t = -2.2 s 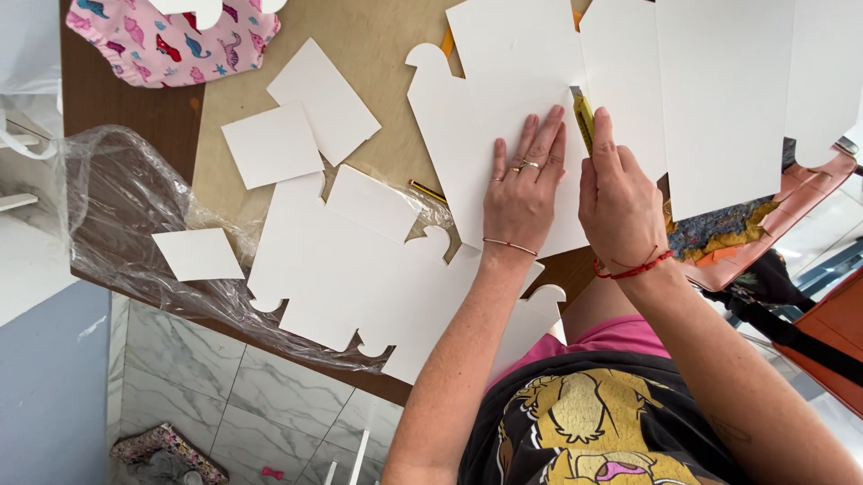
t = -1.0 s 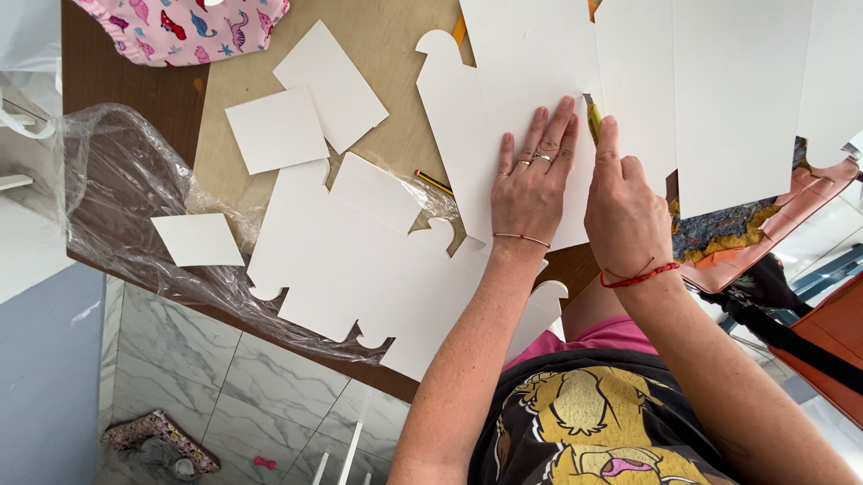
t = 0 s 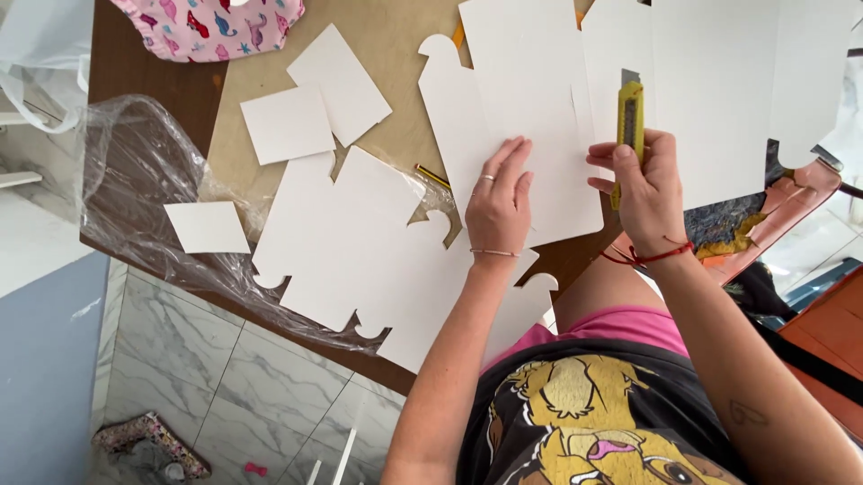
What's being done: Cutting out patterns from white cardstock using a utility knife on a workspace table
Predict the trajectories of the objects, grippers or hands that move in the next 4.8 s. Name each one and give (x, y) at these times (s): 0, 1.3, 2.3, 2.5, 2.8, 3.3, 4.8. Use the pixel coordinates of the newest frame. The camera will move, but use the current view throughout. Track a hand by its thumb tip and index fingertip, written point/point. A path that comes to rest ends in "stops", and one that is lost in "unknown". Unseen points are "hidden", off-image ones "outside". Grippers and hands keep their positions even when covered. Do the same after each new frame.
yellow utility knife: (630, 132) (602, 145) (621, 94) (619, 96) (618, 92) (582, 83) (577, 119)
white cardstock box template with window: (634, 108) (635, 106) (651, 92) (651, 94) (650, 93) (645, 88) (632, 105)
left hand: (528, 171)/(527, 141) (557, 205)/(535, 141) (548, 174)/(547, 138) (548, 174)/(545, 139) (550, 178)/(543, 141) (461, 132)/(484, 81) (457, 138)/(484, 80)
right hand: (624, 144)/(624, 133) (599, 157)/(600, 145) (614, 104)/(618, 95) (612, 104)/(617, 94) (608, 99)/(616, 89) (555, 111)/(578, 118) (565, 136)/(596, 152)

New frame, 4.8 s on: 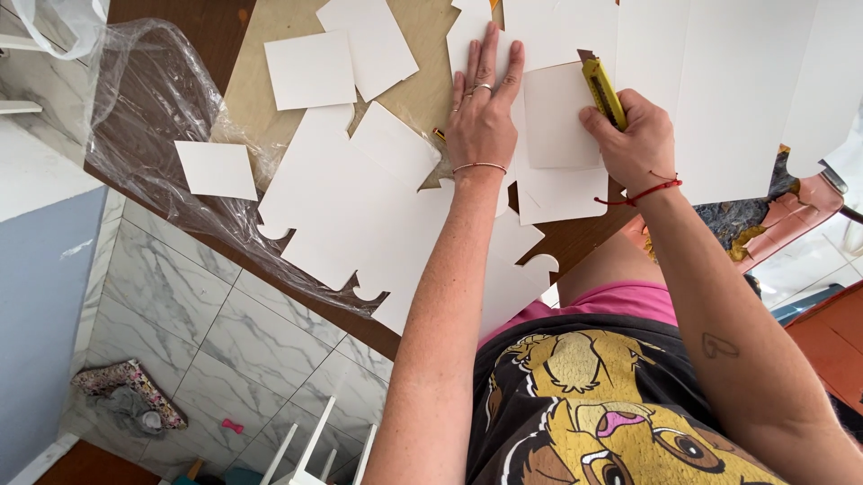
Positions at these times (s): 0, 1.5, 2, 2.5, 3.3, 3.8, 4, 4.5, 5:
yellow utility knife: (604, 94) (607, 53) (617, 65) (607, 111) (617, 75) (629, 69) (633, 66) stops
white cardstock box template with window: (661, 88) (651, 71) (660, 76) (656, 81) (673, 53) (674, 63) stops
white rectangular cardstock cutout: (562, 116) (563, 105) (568, 102) (567, 105) (577, 74) (580, 73) stops
left hand: (480, 102)/(517, 42) (513, 67)/(504, 29) (523, 69)/(508, 29) (523, 141)/(503, 92) (528, 129)/(522, 80) stops
right hand: (589, 110)/(618, 130) (588, 69)/(620, 97) (586, 87)/(619, 107) (590, 130)/(607, 134) (600, 98)/(623, 109) (604, 98)/(620, 102) stops

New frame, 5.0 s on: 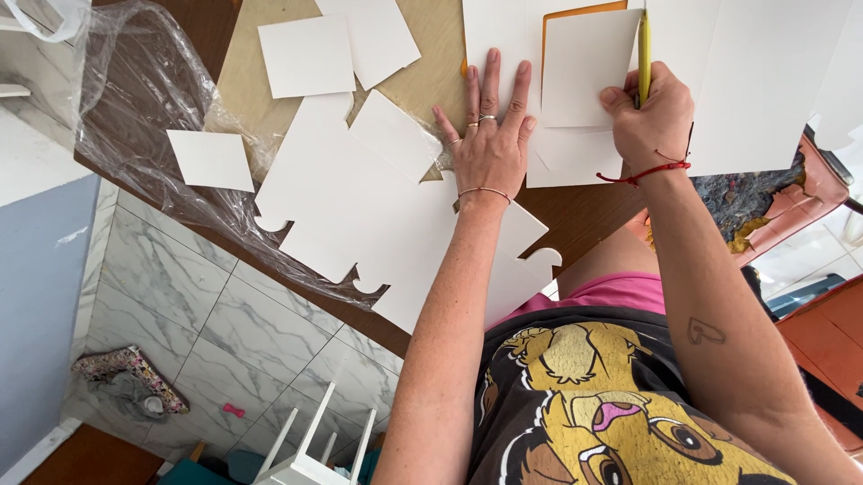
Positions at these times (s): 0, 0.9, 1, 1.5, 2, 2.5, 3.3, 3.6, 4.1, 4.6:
yellow utility knife: (645, 61) (634, 83) (637, 82) (751, 76) outside (806, 174) (773, 40) outside outside (788, 24)
white cardstock box template with window: (680, 61) (680, 61) (680, 61) (680, 61) (680, 61) (690, 60) (484, 245) (685, 258) (719, 231) (642, 195)
white rectangular cardstock cutout: (588, 69) (592, 70) (595, 71) (717, 41) (822, 90) (742, 165) outside outside stops
left hand: (530, 120)/(525, 69) (532, 114)/(526, 66) (533, 114)/(526, 66) (549, 121)/(527, 64) (498, 220)/(498, 216) (533, 200)/(527, 188) (468, 395)/(467, 360) (571, 416)/(568, 409) (541, 324)/(546, 327) (550, 302)/(553, 281)
right hand: (611, 93)/(628, 95) (601, 107)/(627, 126) (602, 107)/(628, 124) (695, 86)/(705, 105) (793, 129)/(793, 149) (738, 183)/(750, 195) (721, 53)/(729, 47) (758, 94)/(751, 77) outside (734, 74)/(754, 44)

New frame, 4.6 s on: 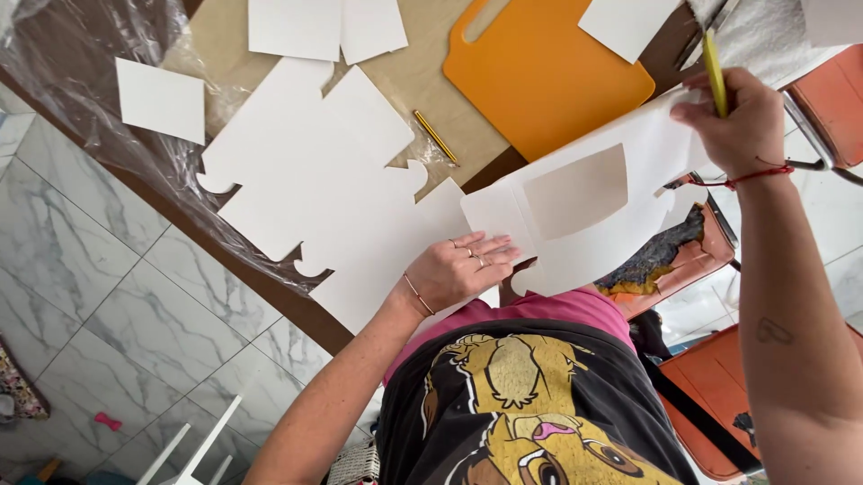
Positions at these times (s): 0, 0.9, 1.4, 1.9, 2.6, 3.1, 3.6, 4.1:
yellow utility knife: (716, 75) (685, 38) (629, 40) (643, 39) (751, 84) (823, 44) (811, 36) (607, 92)
white cardstock box template with window: (593, 202) (597, 170) (595, 173) (593, 174) (603, 160) (634, 169) (643, 55) (619, 55)
left hand: (507, 285)/(511, 265) (516, 217)/(533, 152) (503, 202)/(530, 149) (505, 218)/(524, 154) (549, 258)/(562, 171) (667, 270)/(637, 150) (477, 104)/(502, 77) (517, 117)/(490, 35)
right hand: (674, 110)/(690, 88) (681, 56)/(694, 43) (598, 86)/(631, 73) (614, 79)/(643, 66) (720, 100)/(737, 107) (763, 83)/(788, 78) (770, 55)/(782, 41) (601, 116)/(612, 70)

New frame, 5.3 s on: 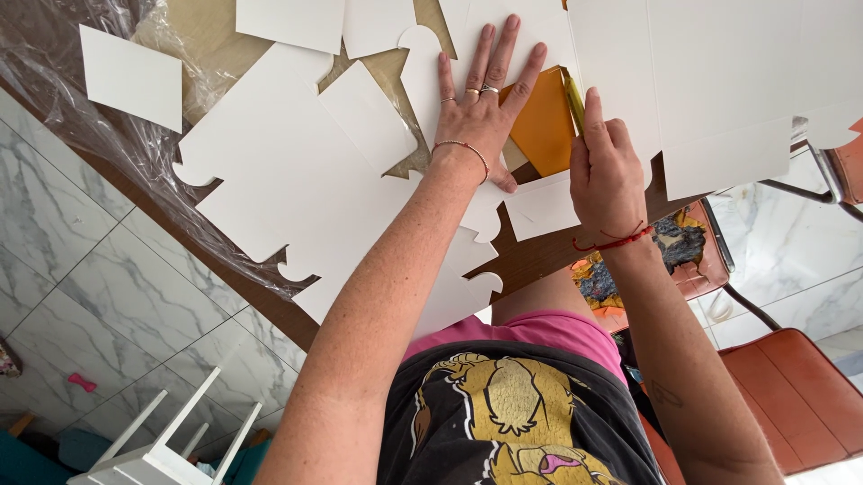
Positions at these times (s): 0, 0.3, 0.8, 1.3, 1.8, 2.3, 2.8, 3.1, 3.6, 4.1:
right hand: (582, 139)/(591, 94) (580, 145)/(587, 100) (579, 146)/(587, 101) (582, 152)/(589, 109) (582, 157)/(589, 115) (589, 150)/(593, 106) (586, 144)/(590, 100) stops

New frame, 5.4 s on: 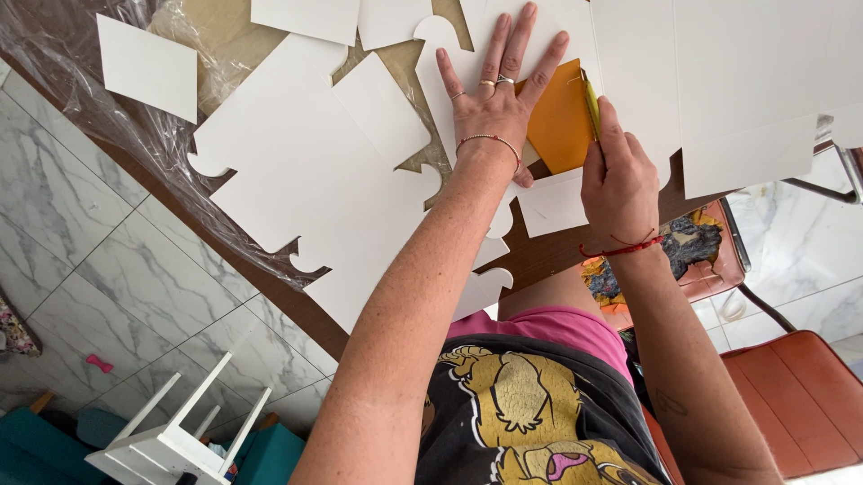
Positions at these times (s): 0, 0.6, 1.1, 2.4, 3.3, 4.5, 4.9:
yellow utility knife: (593, 108) (595, 117) (601, 136) outside outside outside (565, 119)
white cardstock box template with window: (647, 73) (647, 73) (647, 73) (665, 109) (633, 92) (700, 113) (696, 103)
left hand: (520, 193)/(564, 40) (522, 195)/(564, 41) (525, 195)/(566, 41) (456, 222)/(446, 202) (437, 211)/(434, 192) (511, 97)/(496, 40) (519, 131)/(515, 74)
right hand: (600, 145)/(604, 102) (602, 155)/(606, 111) (607, 175)/(611, 132) outside outside outside (590, 141)/(568, 104)

